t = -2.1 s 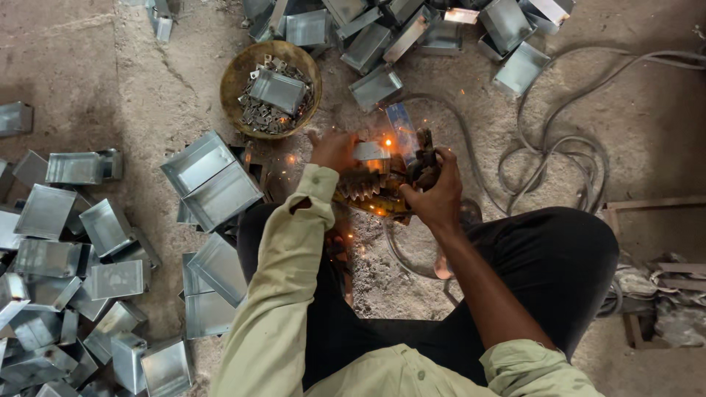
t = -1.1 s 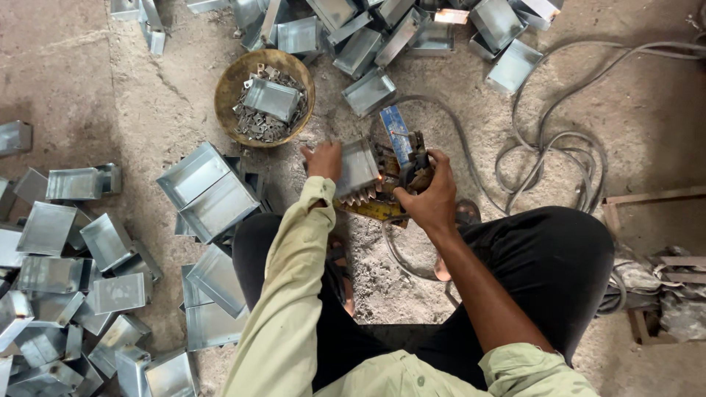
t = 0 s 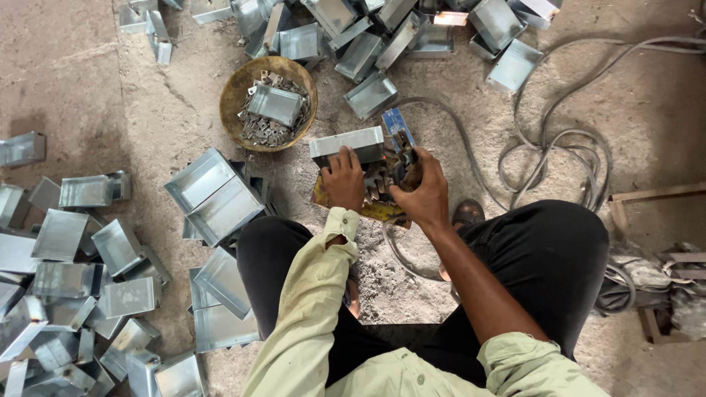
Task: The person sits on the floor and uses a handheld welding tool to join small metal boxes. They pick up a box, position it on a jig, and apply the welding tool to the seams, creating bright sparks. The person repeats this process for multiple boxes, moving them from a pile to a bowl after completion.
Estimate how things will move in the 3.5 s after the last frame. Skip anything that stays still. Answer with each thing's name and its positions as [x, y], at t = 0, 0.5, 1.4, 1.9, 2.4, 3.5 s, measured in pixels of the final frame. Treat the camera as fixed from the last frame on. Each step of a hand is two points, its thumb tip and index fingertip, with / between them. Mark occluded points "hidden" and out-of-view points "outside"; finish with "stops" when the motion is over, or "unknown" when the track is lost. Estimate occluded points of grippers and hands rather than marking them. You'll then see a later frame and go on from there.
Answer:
welding electrode holder: [408, 168] [405, 166] [402, 165] [434, 150] [440, 157] [404, 175]
left hand: [351, 169]/[347, 148] [353, 167]/[345, 146] [356, 154]/[345, 147] [339, 145]/[334, 150] [335, 142]/[338, 137] [292, 114]/[288, 105]
right hand: [394, 187]/[416, 147] [390, 183]/[413, 146] [389, 181]/[411, 147] [413, 157]/[439, 137] [422, 170]/[442, 156] [388, 196]/[414, 165]

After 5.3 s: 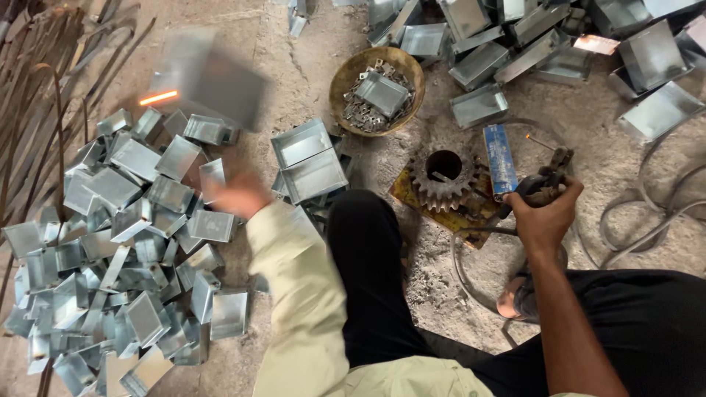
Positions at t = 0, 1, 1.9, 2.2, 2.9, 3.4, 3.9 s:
welding electrode holder: [544, 185] [523, 184] [506, 184] [501, 183] stops
small galvanized metal box: hidden [288, 236] [445, 159] [446, 157] [444, 154] stops
left hand: [238, 163]/[205, 162] [274, 236]/[256, 231] [428, 154]/[437, 141] [426, 160]/[430, 143] [426, 150]/[427, 140] stops
right hand: [508, 193]/[558, 178] [492, 194]/[540, 177] [479, 197]/[523, 170] [477, 198]/[515, 164] [481, 196]/[516, 164] [477, 192]/[513, 160] [477, 191]/[510, 160]

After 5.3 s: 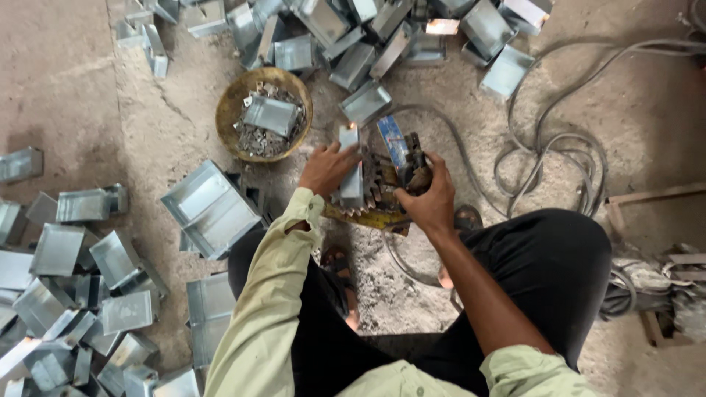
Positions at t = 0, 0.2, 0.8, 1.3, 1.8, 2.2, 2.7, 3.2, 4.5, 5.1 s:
left hand: [342, 167]/[362, 155] [347, 176]/[346, 154] [341, 165]/[347, 144] [334, 150]/[338, 129] [275, 118]/[261, 97] [264, 114]/[248, 94] [263, 112]/[247, 92] [287, 121]/[276, 96] [335, 152]/[340, 152] [351, 169]/[347, 152]
right hand: [398, 188]/[427, 150] [398, 189]/[427, 152] [391, 196]/[413, 155] [388, 195]/[414, 157] [389, 191]/[415, 154] [391, 196]/[412, 157] [388, 195]/[409, 159] [401, 185]/[428, 147] [396, 187]/[427, 148] [393, 188]/[415, 147]

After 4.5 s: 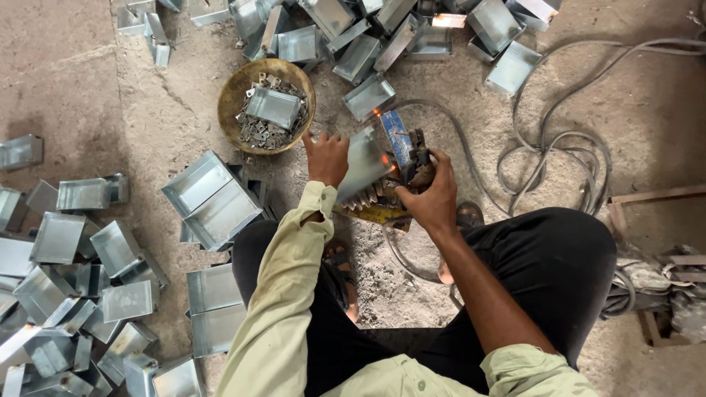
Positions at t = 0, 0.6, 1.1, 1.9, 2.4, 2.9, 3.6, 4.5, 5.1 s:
small galvanized metal box: [362, 163] [349, 150] [347, 150] [349, 148] [348, 148] [350, 148] [356, 148] [348, 148] [347, 148]
left hand: [337, 149]/[342, 149] [353, 167]/[349, 149] [357, 172]/[348, 147] [357, 170]/[350, 153] [356, 169]/[349, 153] [358, 165]/[347, 149] [348, 155]/[334, 139] [352, 164]/[342, 150] [353, 165]/[342, 149]
right hand: [399, 187]/[432, 148] [395, 187]/[419, 147] [394, 187]/[415, 147] [394, 187]/[414, 147] [402, 179]/[427, 149] [399, 183]/[428, 145] [397, 189]/[415, 149] [420, 162]/[420, 161] [410, 174]/[423, 154]

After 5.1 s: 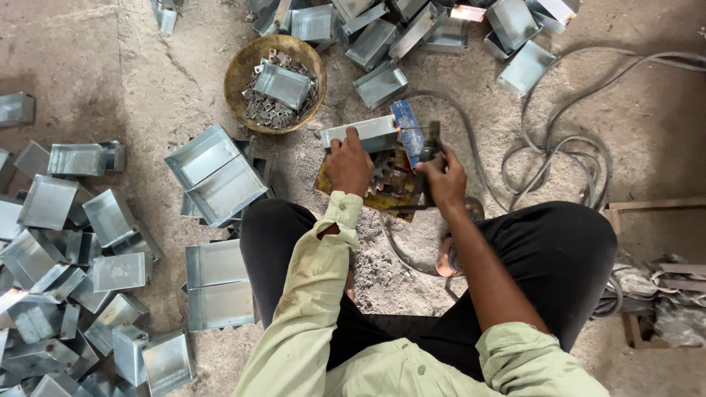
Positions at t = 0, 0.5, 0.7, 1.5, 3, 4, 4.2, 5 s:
welding electrode holder: [431, 158] [419, 169] [431, 172] [427, 162] [422, 171] [436, 157] [440, 154] [414, 165]
small galvanized metal box: [359, 135] [357, 138] [359, 138] [368, 138] hidden [356, 140] [352, 119] [363, 150]
left hand: [362, 153]/[352, 135] [361, 156]/[355, 133] [359, 158]/[354, 134] [332, 110]/[306, 81] [326, 108]/[305, 82] [352, 134]/[352, 136] [351, 132]/[349, 125] [356, 124]/[359, 115]
right hand: [418, 167]/[433, 147] [404, 188]/[417, 149] [420, 175]/[436, 154] [408, 176]/[437, 144] [410, 173]/[433, 142] [413, 169]/[446, 141] [417, 166]/[451, 141] [395, 179]/[423, 149]

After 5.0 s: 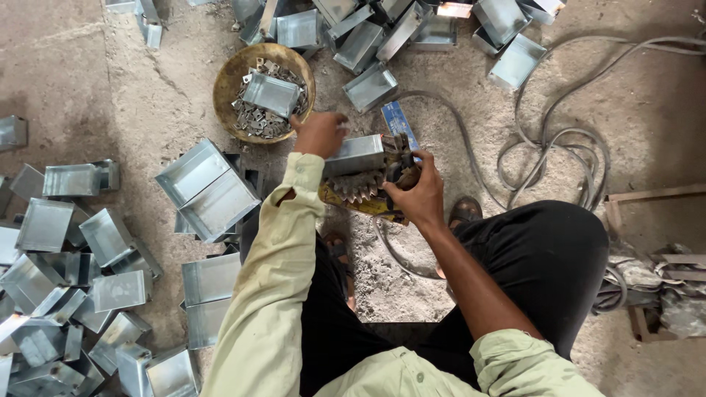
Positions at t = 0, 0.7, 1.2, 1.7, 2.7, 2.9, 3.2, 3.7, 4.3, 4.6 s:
welding electrode holder: [404, 169] [406, 165] [405, 165] [410, 164] [430, 159] [423, 158] [447, 155] [436, 168] [428, 176] [419, 164]
small galvanized metal box: [353, 156] [354, 153] [354, 153] [354, 153] [174, 126] outside outside hidden hidden hidden
small galvanized metal box: [210, 323] [210, 323] [210, 323] [210, 323] [210, 323] [210, 323] [206, 339] [208, 360] [298, 155] [357, 157]
left hand: [345, 130]/[348, 121] [318, 126]/[316, 116] [319, 126]/[318, 117] [319, 128]/[316, 113] [175, 185]/[144, 175] [85, 319]/[35, 349] [199, 343]/[207, 355] [190, 355]/[190, 360] [274, 170]/[277, 151] [336, 157]/[345, 141]
right hand: [386, 184]/[413, 152] [389, 182]/[416, 151] [387, 182]/[411, 154] [390, 178]/[420, 150] [405, 170]/[438, 144] [405, 171]/[433, 146] [469, 136]/[440, 141] [450, 139]/[437, 154] [423, 172]/[431, 167] [398, 183]/[428, 161]

